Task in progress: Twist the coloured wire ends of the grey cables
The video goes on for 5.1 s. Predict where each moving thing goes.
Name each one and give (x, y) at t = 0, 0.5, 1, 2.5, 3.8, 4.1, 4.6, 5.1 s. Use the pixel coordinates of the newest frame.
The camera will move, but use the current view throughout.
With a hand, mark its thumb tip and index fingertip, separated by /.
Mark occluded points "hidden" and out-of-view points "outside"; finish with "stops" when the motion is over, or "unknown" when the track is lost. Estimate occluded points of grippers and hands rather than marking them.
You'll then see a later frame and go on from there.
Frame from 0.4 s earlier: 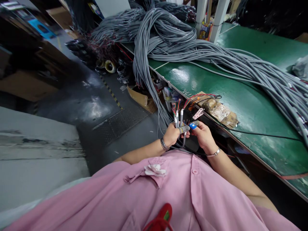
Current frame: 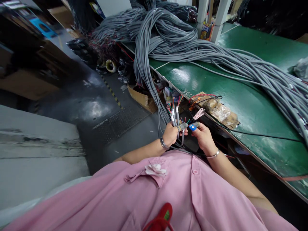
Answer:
left hand: (187, 124)/(185, 127) (190, 124)/(186, 128) (188, 124)/(184, 127) (193, 125)/(188, 129) (192, 125)/(188, 128) (191, 123)/(187, 124) (193, 127)/(188, 129) (188, 123)/(186, 125)
right hand: (191, 127)/(192, 128) (192, 125)/(192, 125) (195, 124)/(195, 128) (205, 113)/(198, 116) (208, 112)/(199, 115) (205, 113)/(198, 116) (192, 125)/(193, 126) (196, 122)/(194, 124)

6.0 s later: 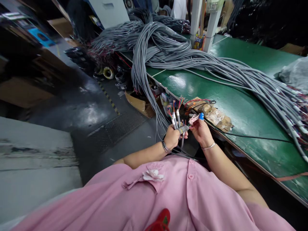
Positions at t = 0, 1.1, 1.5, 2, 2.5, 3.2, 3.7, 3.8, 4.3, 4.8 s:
bunch of grey cables with coloured wire ends: (177, 122) (178, 123) (174, 124) (174, 123) (176, 122) (173, 125) (179, 130) (178, 129) (175, 121) (179, 121)
left hand: (188, 126)/(185, 130) (189, 126)/(185, 129) (185, 128)/(182, 130) (186, 125)/(183, 127) (188, 125)/(185, 127) (185, 129)/(181, 131) (190, 135)/(186, 135) (189, 134)/(186, 135) (187, 126)/(184, 129) (191, 126)/(187, 129)
right hand: (201, 114)/(194, 119) (200, 116)/(194, 119) (202, 115)/(193, 120) (199, 117)/(194, 119) (200, 116)/(195, 119) (196, 126)/(190, 127) (187, 131)/(187, 132) (188, 130)/(188, 131) (200, 117)/(193, 121) (202, 114)/(194, 120)

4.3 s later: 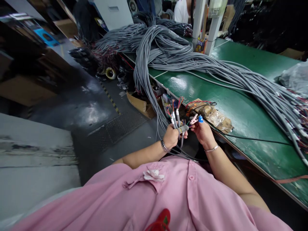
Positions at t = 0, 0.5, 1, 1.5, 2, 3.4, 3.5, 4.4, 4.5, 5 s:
bunch of grey cables with coloured wire ends: (176, 122) (180, 122) (177, 127) (178, 130) (174, 127) (177, 121) (178, 121) (174, 123) (175, 122) (178, 122)
left hand: (188, 126)/(185, 129) (191, 126)/(188, 130) (187, 131)/(185, 134) (189, 135)/(185, 136) (185, 131)/(182, 133) (189, 125)/(186, 129) (190, 126)/(187, 129) (187, 127)/(184, 129) (187, 126)/(184, 128) (189, 125)/(186, 127)
right hand: (201, 118)/(194, 122) (203, 115)/(195, 120) (192, 134)/(189, 131) (190, 132)/(190, 133) (191, 132)/(189, 131) (203, 118)/(195, 122) (202, 117)/(194, 121) stops

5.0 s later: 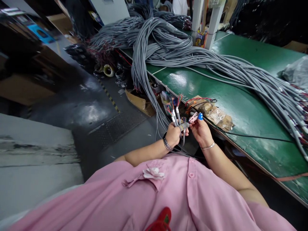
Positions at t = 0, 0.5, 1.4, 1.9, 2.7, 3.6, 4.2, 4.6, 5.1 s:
bunch of grey cables with coloured wire ends: (177, 120) (170, 121) (176, 123) (170, 124) (188, 148) (145, 134) (171, 133) (173, 131) (180, 134)
left hand: (188, 123)/(185, 125) (183, 124)/(181, 126) (187, 124)/(182, 126) (182, 128)/(181, 128) (192, 160)/(195, 152) (155, 132)/(160, 134) (182, 138)/(187, 137) (186, 136)/(185, 138) (192, 139)/(188, 142)
right hand: (200, 115)/(195, 119) (203, 115)/(194, 119) (202, 117)/(196, 120) (198, 127)/(194, 127) (200, 158)/(198, 147) (200, 139)/(197, 135) (187, 145)/(185, 147) (188, 144)/(187, 146) (188, 134)/(189, 135)

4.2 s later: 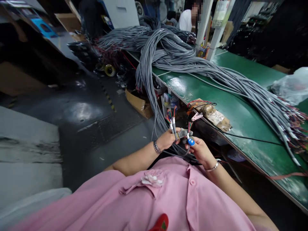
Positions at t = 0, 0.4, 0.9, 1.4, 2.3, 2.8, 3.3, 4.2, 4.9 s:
bunch of grey cables with coloured wire ends: (174, 129) (176, 127) (182, 130) (179, 130) (177, 125) (177, 126) (178, 117) stops
left hand: (185, 133)/(189, 134) (188, 133)/(187, 136) (194, 136)/(189, 139) (190, 135)/(187, 139) (189, 129)/(186, 133) (190, 129)/(186, 133) (188, 126)/(185, 127) (189, 128)/(186, 129) (189, 126)/(187, 128)
right hand: (189, 141)/(186, 143) (190, 141)/(187, 144) (191, 131)/(191, 132) (191, 131)/(190, 132) (192, 128)/(190, 128) (192, 127)/(191, 130) (203, 117)/(194, 120) (207, 116)/(196, 119) (203, 116)/(197, 119)

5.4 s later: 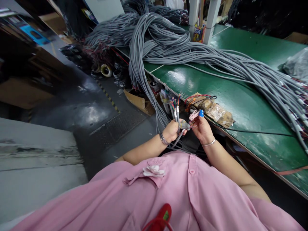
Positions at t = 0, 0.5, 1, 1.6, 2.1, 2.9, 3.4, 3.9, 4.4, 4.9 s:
bunch of grey cables with coloured wire ends: (177, 118) (172, 121) (175, 119) (172, 123) (173, 120) (175, 119) (172, 120) (173, 118) (174, 119) (172, 126)
right hand: (201, 111)/(195, 115) (200, 113)/(195, 117) (198, 113)/(195, 116) (204, 111)/(195, 115) (200, 113)/(195, 116) (202, 111)/(195, 115) (200, 113)/(194, 115) (200, 113)/(195, 116) (200, 110)/(195, 114) (193, 125)/(189, 127)

